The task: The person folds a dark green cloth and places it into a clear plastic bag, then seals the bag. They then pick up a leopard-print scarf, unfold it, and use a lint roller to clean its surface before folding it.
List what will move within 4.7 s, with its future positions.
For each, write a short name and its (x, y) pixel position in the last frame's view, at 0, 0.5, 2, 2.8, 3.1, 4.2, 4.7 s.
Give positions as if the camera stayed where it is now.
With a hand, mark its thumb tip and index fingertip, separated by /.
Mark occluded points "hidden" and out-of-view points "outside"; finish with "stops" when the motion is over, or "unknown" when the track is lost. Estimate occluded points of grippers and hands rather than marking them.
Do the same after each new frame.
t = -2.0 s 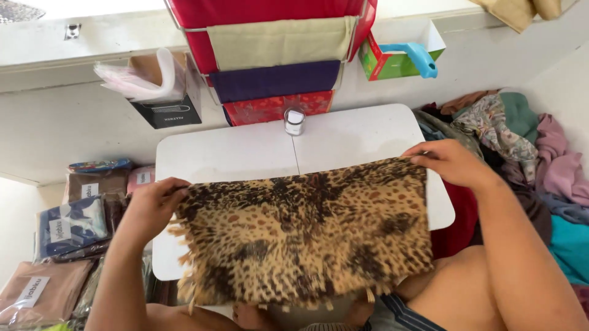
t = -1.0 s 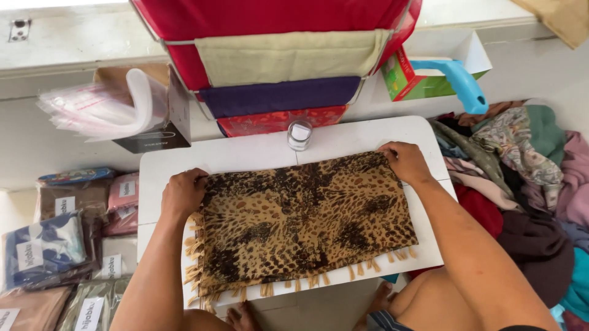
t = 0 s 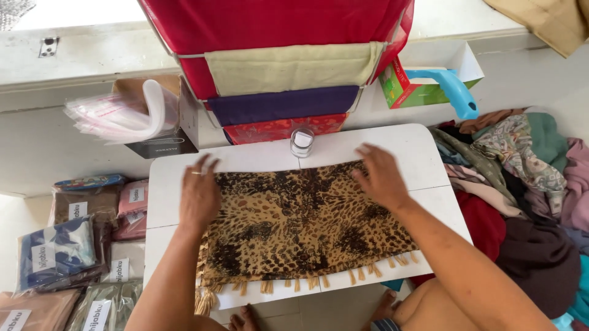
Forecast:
blue lint roller: (445, 82) (445, 82) (416, 57) (374, 202) (380, 168) (391, 224) (388, 215)
left hand: (210, 182)/(218, 160) (257, 206)/(237, 174) unknown
right hand: (354, 169)/(355, 148) (344, 186)/(349, 155) (410, 69)/(473, 18) (391, 215)/(394, 193) (400, 194)/(399, 166) (409, 228)/(397, 212) (428, 227)/(399, 209)

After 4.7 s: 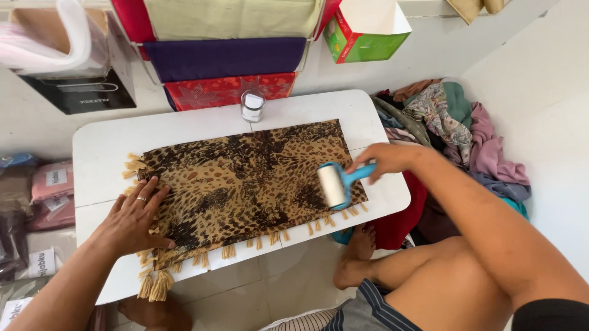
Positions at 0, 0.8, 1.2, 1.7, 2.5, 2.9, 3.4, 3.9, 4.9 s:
blue lint roller: (341, 183) (340, 184) (306, 197) (173, 241) (282, 172) (168, 195) (163, 200) (167, 179) (311, 144)
left hand: (173, 249)/(164, 186) (174, 259)/(170, 196) (160, 228)/(158, 194) (130, 221)/(148, 199) (150, 226)/(150, 203) (132, 216)/(145, 198) (130, 211)/(139, 198) (147, 210)/(150, 196) (160, 218)/(155, 187)
right hand: (375, 185)/(350, 174) (367, 184)/(350, 174) (325, 197)/(313, 188) (194, 231)/(181, 224) (296, 168)/(285, 159) (191, 189)/(177, 178) (187, 191)/(174, 182) (189, 169)/(174, 163) (333, 141)/(320, 134)

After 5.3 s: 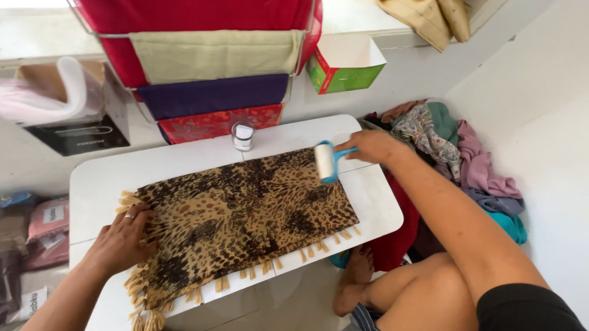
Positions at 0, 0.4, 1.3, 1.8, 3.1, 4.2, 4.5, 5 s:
blue lint roller: (329, 160) (321, 162) (337, 189) (240, 215) (321, 198) (337, 200) (272, 227) (177, 263)
left hand: (155, 244)/(150, 212) (155, 247)/(150, 214) (150, 251)/(153, 216) (137, 252)/(133, 217) (164, 265)/(155, 224) (167, 272)/(160, 224) (147, 247)/(153, 221) (147, 250)/(150, 228)
right hand: (348, 157)/(334, 151) (339, 163)/(326, 157) (353, 190)/(340, 182) (254, 210)/(241, 202) (340, 198)/(328, 188) (364, 202)/(347, 193) (293, 225)/(276, 218) (201, 249)/(183, 245)

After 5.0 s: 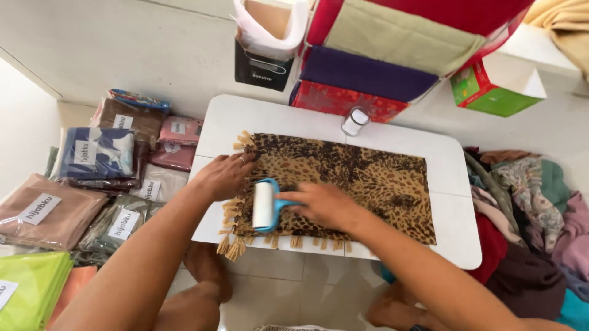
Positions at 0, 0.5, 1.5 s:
blue lint roller: (271, 204) (323, 183) (264, 147)
left hand: (244, 183)/(251, 167) (234, 172)/(245, 157) (240, 169)/(250, 153)
right hand: (295, 202)/(280, 191) (342, 184)/(331, 175) (285, 148)/(274, 138)

